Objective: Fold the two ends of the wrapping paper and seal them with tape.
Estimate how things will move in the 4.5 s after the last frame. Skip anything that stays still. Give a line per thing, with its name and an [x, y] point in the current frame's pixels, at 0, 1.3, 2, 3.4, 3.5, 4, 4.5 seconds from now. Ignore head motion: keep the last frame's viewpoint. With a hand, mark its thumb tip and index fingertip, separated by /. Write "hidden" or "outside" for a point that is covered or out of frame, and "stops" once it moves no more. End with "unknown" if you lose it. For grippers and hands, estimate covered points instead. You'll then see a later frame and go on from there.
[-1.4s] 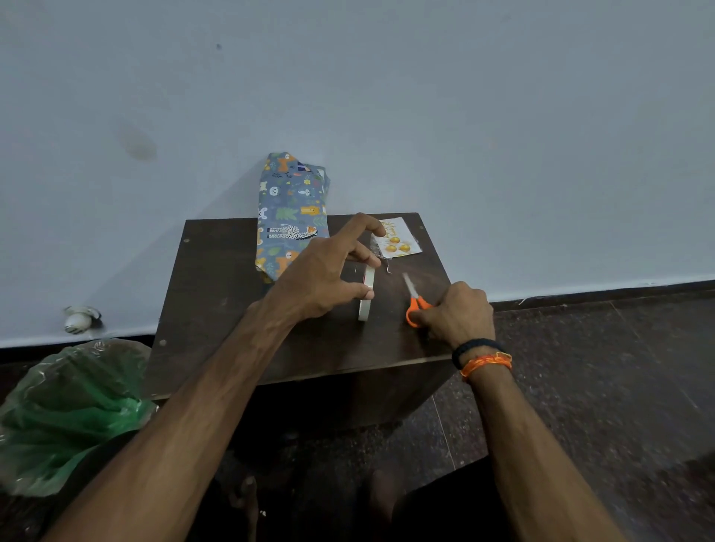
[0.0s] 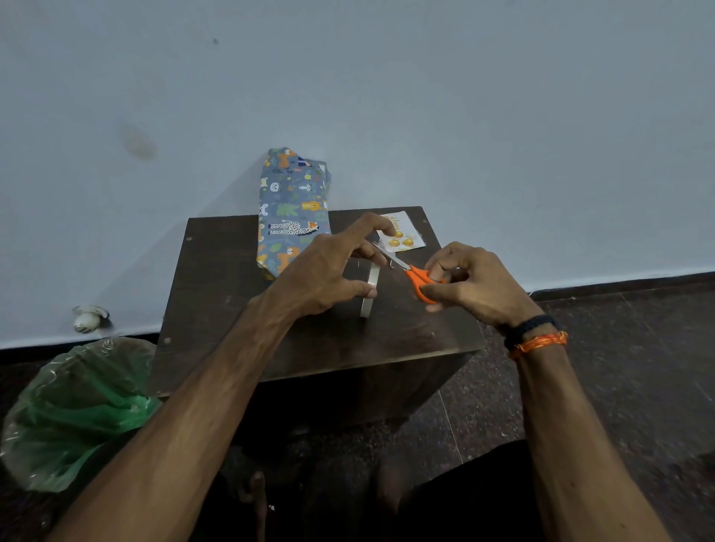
box wrapped in blue patterned paper: [294, 215] [294, 215] [294, 215] [289, 230] stops
roll of clear tape: [370, 288] [370, 286] [377, 289] hidden hidden [392, 308] [392, 308]
orange-handled scissors: [412, 276] [420, 303] stops
small strip of clear tape: hidden hidden hidden [345, 254] [342, 255] [337, 245] [347, 239]
left hand: [378, 295]/[391, 233] [381, 291]/[384, 212] [349, 257]/[358, 194] [295, 252]/[294, 221] [286, 271]/[288, 241] [280, 273]/[283, 240] [281, 270]/[282, 242]
right hand: [419, 290]/[428, 297] [403, 293]/[390, 291] [384, 310]/[383, 298] [343, 273]/[348, 268] [334, 276]/[346, 268] [316, 280]/[337, 257] [316, 261]/[349, 249]

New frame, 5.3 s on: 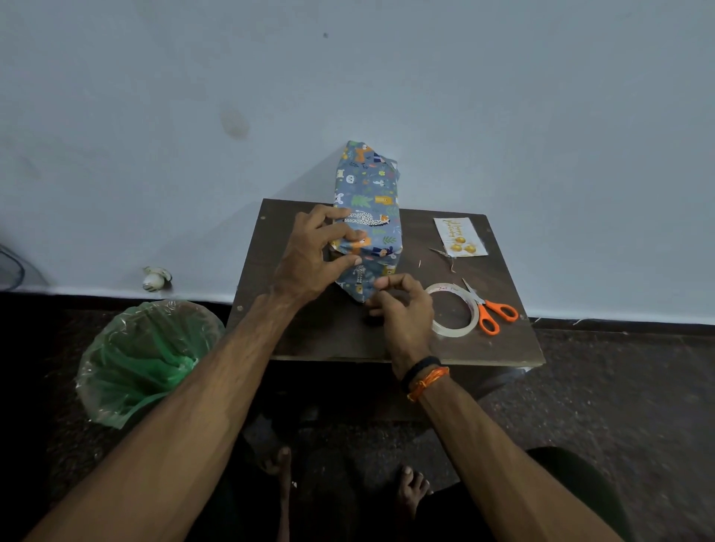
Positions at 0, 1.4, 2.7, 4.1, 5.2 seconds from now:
left hand: [357, 259]/[356, 234] [354, 261]/[355, 233] [380, 227]/[329, 207] [350, 237]/[335, 247] [367, 276]/[353, 280]
right hand: [374, 294]/[375, 287] [365, 255]/[373, 272] [383, 283]/[383, 239] [383, 258]/[391, 243] [373, 278]/[386, 280]

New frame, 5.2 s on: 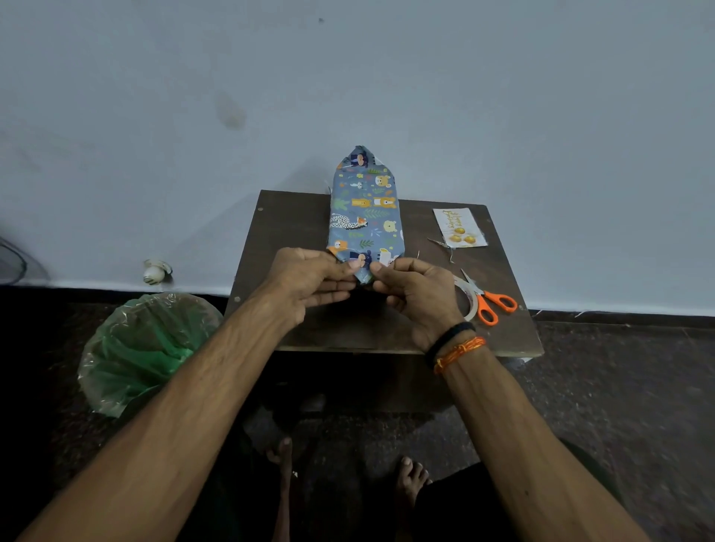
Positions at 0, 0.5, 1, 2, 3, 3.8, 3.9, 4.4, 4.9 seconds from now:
roll of clear tape: [457, 301] [457, 301] [457, 301] [457, 301] [457, 301] [440, 297] [441, 297] [430, 284] [432, 274]
left hand: [363, 266]/[350, 270] [359, 276]/[350, 272] [359, 274]/[357, 281] [350, 272]/[356, 215] [360, 263]/[358, 215] [362, 254]/[351, 207] [363, 253]/[351, 206] [360, 257]/[350, 214] [372, 269]/[361, 215]
right hand: [370, 268]/[383, 270] [364, 274]/[371, 274] [363, 275]/[373, 274] [365, 268]/[374, 269] [364, 262]/[401, 246] [432, 301]/[428, 297] [423, 320]/[432, 307] [420, 296]/[423, 294] [427, 267]/[431, 273]

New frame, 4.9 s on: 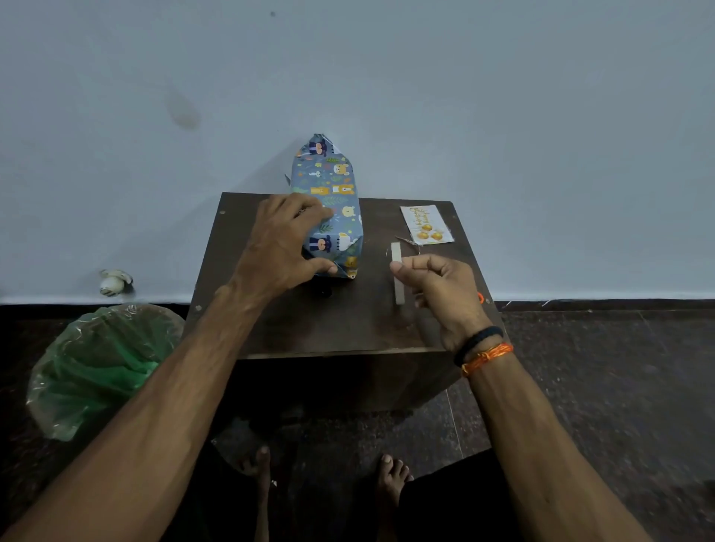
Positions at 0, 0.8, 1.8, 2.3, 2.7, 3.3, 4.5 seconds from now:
roll of clear tape: [398, 273] [383, 277] [394, 278] [401, 281] stops
left hand: [339, 270]/[326, 216] [389, 272]/[382, 245] [386, 249]/[382, 249] [393, 244]/[389, 249] [394, 211]/[397, 217] [375, 243]/[402, 235] [395, 242]/[399, 236]
right hand: [393, 266]/[398, 271] [390, 284]/[391, 266] [392, 277]/[396, 257] [393, 268]/[387, 279] [396, 256]/[390, 276] [387, 270]/[387, 278] [396, 261]/[389, 278]

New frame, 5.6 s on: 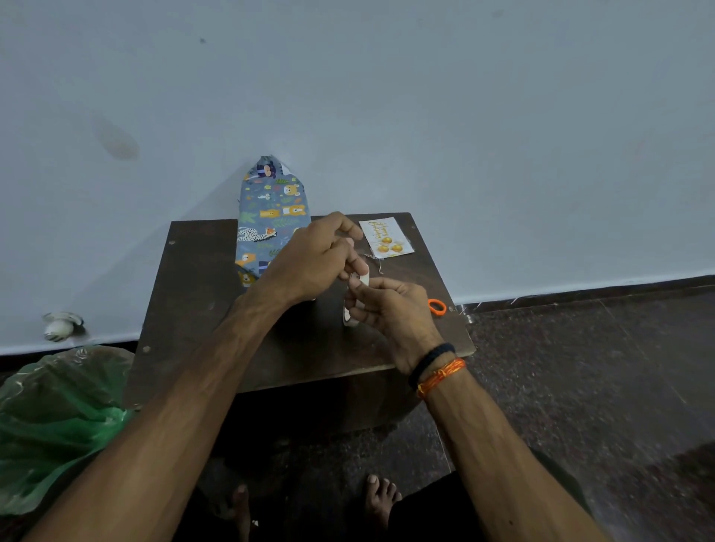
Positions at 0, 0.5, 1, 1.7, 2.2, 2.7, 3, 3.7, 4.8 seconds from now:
orange-handled scissors: [432, 306] [432, 306] [432, 306] [432, 306] [432, 306] [432, 306] [432, 306] [432, 306] [409, 309]
left hand: [343, 241]/[359, 240] [357, 269]/[357, 251] [349, 250]/[359, 256] [360, 236]/[369, 247] [361, 233]/[369, 243] [348, 234]/[369, 237] [352, 258]/[347, 235] [345, 255]/[362, 242] [383, 279]/[371, 237]
right hand: [352, 285]/[348, 288] [354, 283]/[349, 285] [354, 280]/[348, 283] [350, 287]/[342, 291] [348, 283]/[343, 289] [345, 282]/[339, 288] [348, 280]/[343, 283] [349, 279]/[343, 286] [410, 320]/[432, 318]

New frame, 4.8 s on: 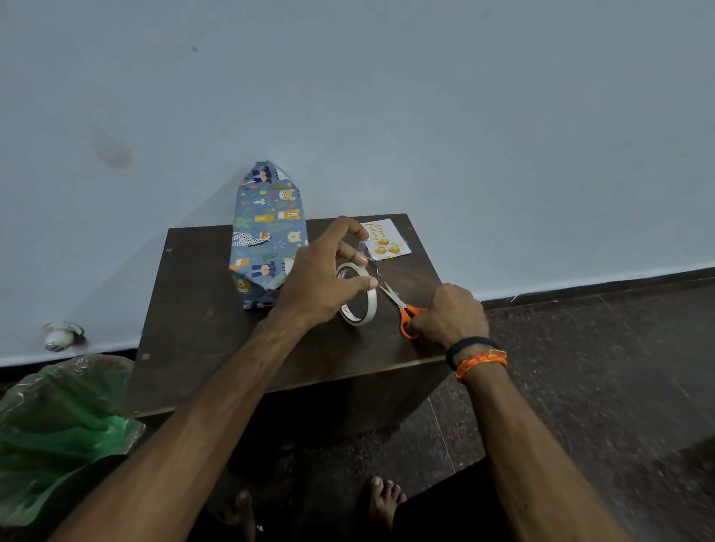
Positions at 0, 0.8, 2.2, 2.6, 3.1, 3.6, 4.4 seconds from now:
roll of clear tape: [356, 294] [354, 295] [355, 298] [353, 298] [351, 300] [332, 331] [324, 338]
orange-handled scissors: [406, 310] [400, 284] [403, 283] [400, 289] [420, 296] [402, 309] [400, 312]
left hand: [379, 281]/[365, 239] [370, 291]/[362, 242] [370, 296]/[373, 248] [371, 297]/[372, 246] [362, 288]/[367, 241] [372, 317]/[377, 255] [348, 325]/[370, 270]
right hand: [408, 321]/[429, 318] [392, 287]/[405, 312] [413, 299]/[421, 294] [404, 311]/[413, 311] [420, 316]/[437, 317] [416, 317]/[416, 320] [385, 339]/[383, 334]

